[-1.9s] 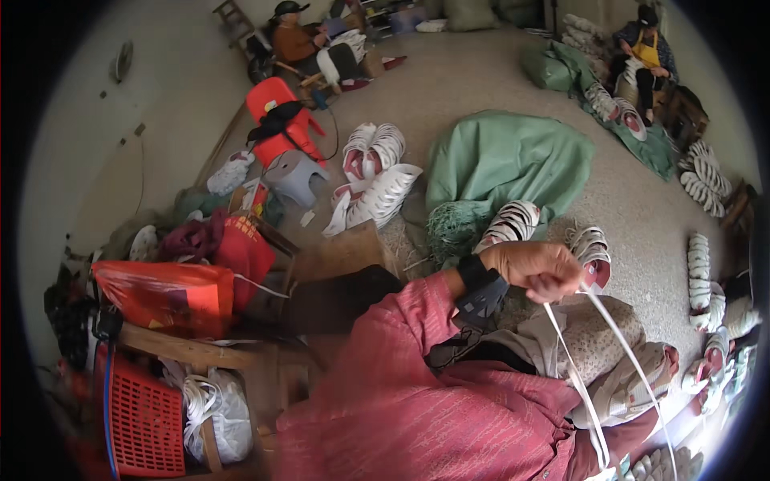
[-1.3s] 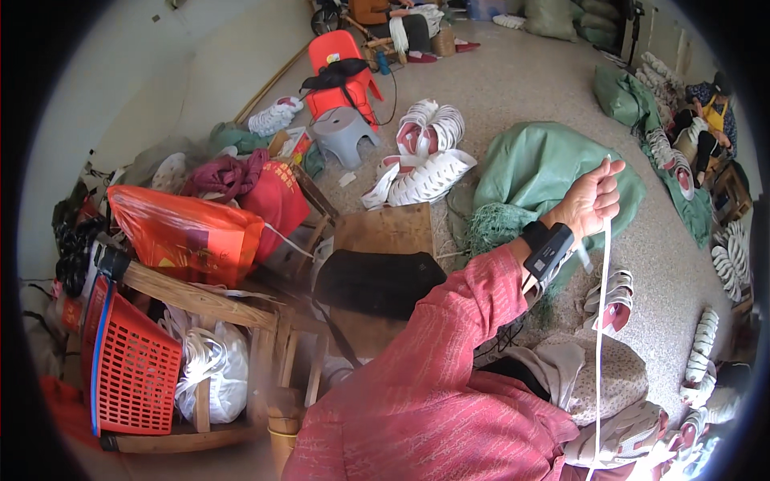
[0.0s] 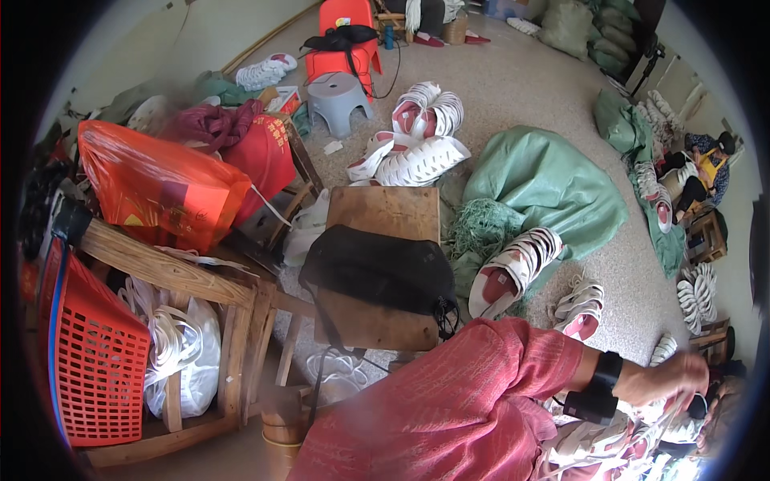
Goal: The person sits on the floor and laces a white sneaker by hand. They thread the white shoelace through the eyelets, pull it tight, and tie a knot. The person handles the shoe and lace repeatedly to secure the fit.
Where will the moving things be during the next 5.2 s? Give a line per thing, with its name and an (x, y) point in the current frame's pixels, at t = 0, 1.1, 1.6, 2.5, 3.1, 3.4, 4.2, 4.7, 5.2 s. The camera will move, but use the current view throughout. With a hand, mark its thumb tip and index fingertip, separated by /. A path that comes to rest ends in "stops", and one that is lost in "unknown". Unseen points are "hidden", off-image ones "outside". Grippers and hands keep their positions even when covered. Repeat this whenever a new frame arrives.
white shoelace: (602, 459) (585, 455) (558, 473) (555, 452) (568, 463) (560, 467) (548, 459) (542, 462) (541, 459)
left hand: (701, 383)/(694, 394) (637, 270)/(645, 277) (617, 244)/(633, 239) (581, 442)/(629, 423) (604, 337)/(609, 328) (581, 428)/(586, 425) (571, 446)/(627, 436) (619, 435)/(627, 428) (616, 432)/(620, 428)
right hand: (618, 420)/(620, 412) outside unknown

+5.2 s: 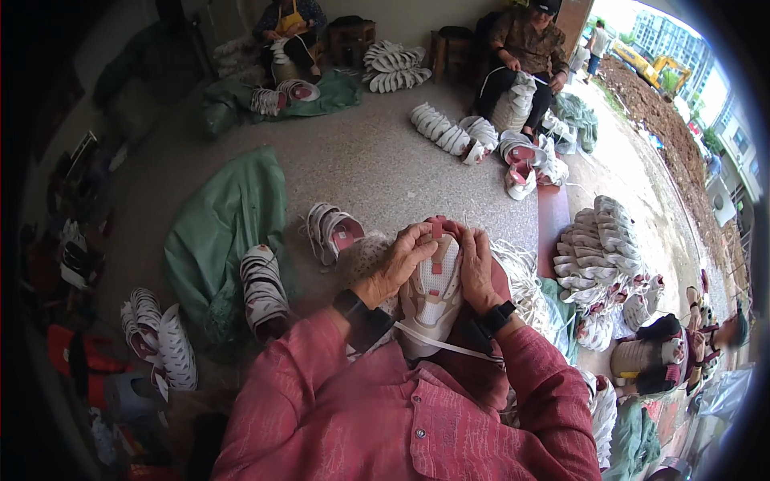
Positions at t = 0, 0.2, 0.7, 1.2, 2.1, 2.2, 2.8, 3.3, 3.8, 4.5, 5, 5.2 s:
left hand: (435, 243)/(438, 230) (438, 248)/(435, 227) (431, 299)/(434, 284) (431, 301)/(430, 290) (432, 299)/(434, 289) (434, 298)/(435, 289) (430, 294)/(428, 289) (430, 299)/(433, 287) (427, 303)/(432, 286) (427, 303)/(432, 281) (424, 304)/(423, 287) (426, 300)/(423, 291)
right hand: (467, 231)/(460, 232) (477, 230)/(471, 231) (456, 301)/(458, 296) (451, 303)/(453, 296) (443, 312)/(445, 304) (451, 308)/(454, 301) (446, 306)/(450, 300) (449, 307)/(446, 299) (443, 299)/(441, 286) (440, 307)/(437, 291) (442, 296)/(434, 287) (441, 298)/(434, 281)

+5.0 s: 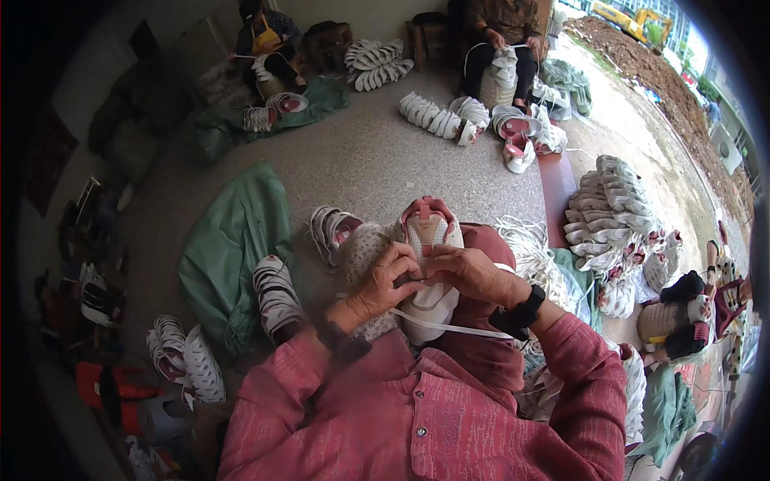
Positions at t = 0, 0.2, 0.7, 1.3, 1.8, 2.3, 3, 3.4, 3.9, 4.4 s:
white shoelace: (436, 326) (435, 327) (417, 323) (430, 278) (428, 278) (428, 276) (439, 282) stops
left hand: (420, 289)/(415, 271) (421, 284)/(415, 275) (222, 282)/(221, 285) (240, 281)/(241, 288) (174, 330)/(175, 328) (369, 264)/(376, 258) (433, 282)/(437, 268) (433, 273)/(434, 265) (439, 270)/(440, 260) (439, 270)/(440, 263)
right hand: (435, 278)/(426, 270) (435, 281)/(426, 264) (463, 283)/(458, 266) (669, 328)/(675, 318) (654, 315)/(651, 306) (527, 254)/(522, 254) (452, 278)/(454, 283) (453, 277)/(454, 253) (453, 278)/(441, 255) (454, 279)/(453, 263)

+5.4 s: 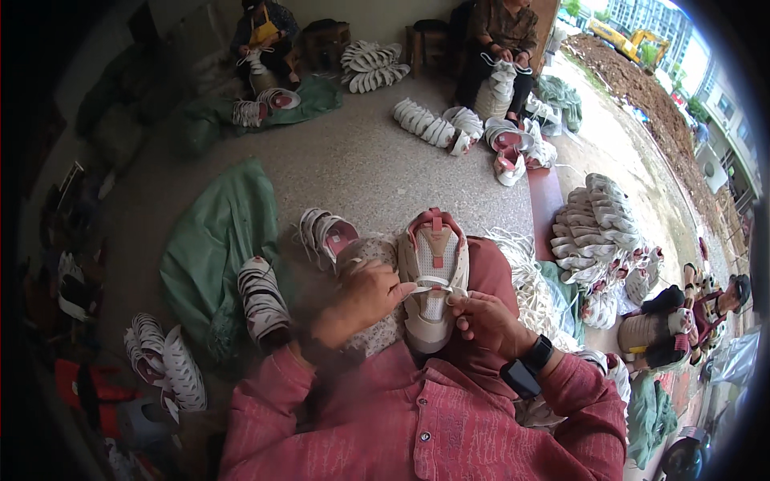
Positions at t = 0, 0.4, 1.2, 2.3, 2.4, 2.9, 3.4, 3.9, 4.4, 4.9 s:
white shoelace: (436, 289) (440, 289) (435, 286) (426, 287) (424, 287) (406, 288) (437, 288) (436, 289) (418, 296) (426, 296)
left hand: (410, 288)/(398, 287) (428, 289)/(415, 303) (423, 291)/(412, 292) (256, 257)/(254, 241) (229, 265)/(225, 251) (339, 268)/(338, 251) (406, 284)/(403, 284) (409, 293)/(405, 292) (412, 283)/(410, 293) (423, 294)/(419, 278)
right hand: (461, 298)/(455, 302) (475, 284)/(462, 280) (455, 294)/(445, 307) (490, 290)/(483, 304) (493, 288)/(486, 305) (436, 283)/(433, 268) (581, 271)/(574, 270) (518, 283)/(518, 281) (425, 307)/(432, 292) (436, 299)/(437, 289)

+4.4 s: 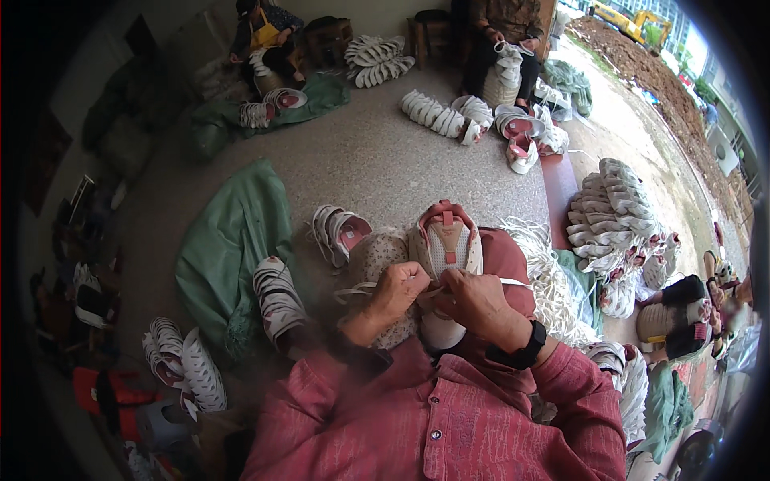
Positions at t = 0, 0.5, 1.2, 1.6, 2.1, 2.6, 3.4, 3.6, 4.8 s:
white shoelace: (433, 291) (440, 291) (459, 290) (467, 278) (451, 283) (445, 281) (452, 281) (450, 280) hidden
left hand: (426, 278)/(425, 288) (438, 289)/(433, 273) (433, 286)/(421, 275) (446, 279)/(436, 267) (406, 243)/(410, 263) (239, 224)/(248, 232) (435, 242)/(442, 244) (435, 242)/(437, 252) (446, 356)/(462, 312)
right hand: (440, 302)/(447, 286) (451, 293)/(451, 283) (441, 278)/(440, 276) (582, 137)/(582, 136) (510, 299)/(502, 297) (648, 257)/(642, 253) (455, 248)/(449, 239) (449, 245)/(441, 240) unknown

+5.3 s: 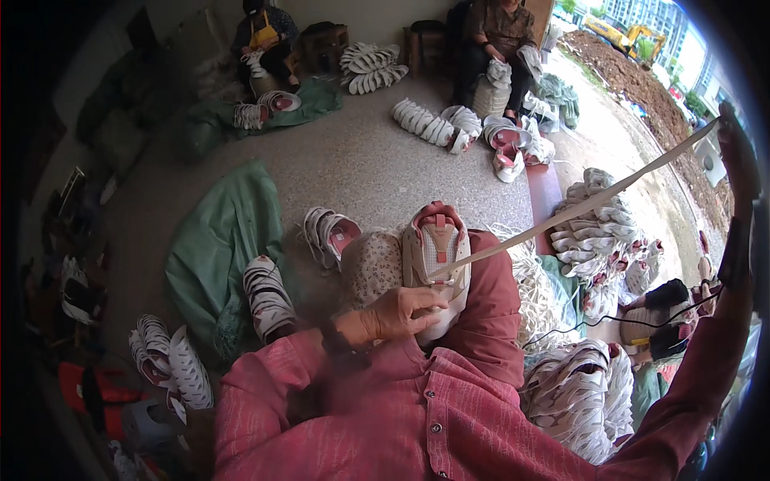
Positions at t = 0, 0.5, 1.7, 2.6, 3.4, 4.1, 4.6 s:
white shoelace: hidden (552, 178) (557, 369) (442, 275) (455, 280) (452, 285) (451, 291)
white and pink sneaker: (437, 269) (439, 275) (436, 235) (439, 272) (430, 276) stops
left hand: (431, 335)/(444, 302) (471, 234)/(460, 251) (557, 378)/(531, 361) (281, 281)/(293, 289) (446, 263)/(448, 255) (446, 271)/(448, 268) (448, 272)/(450, 267)

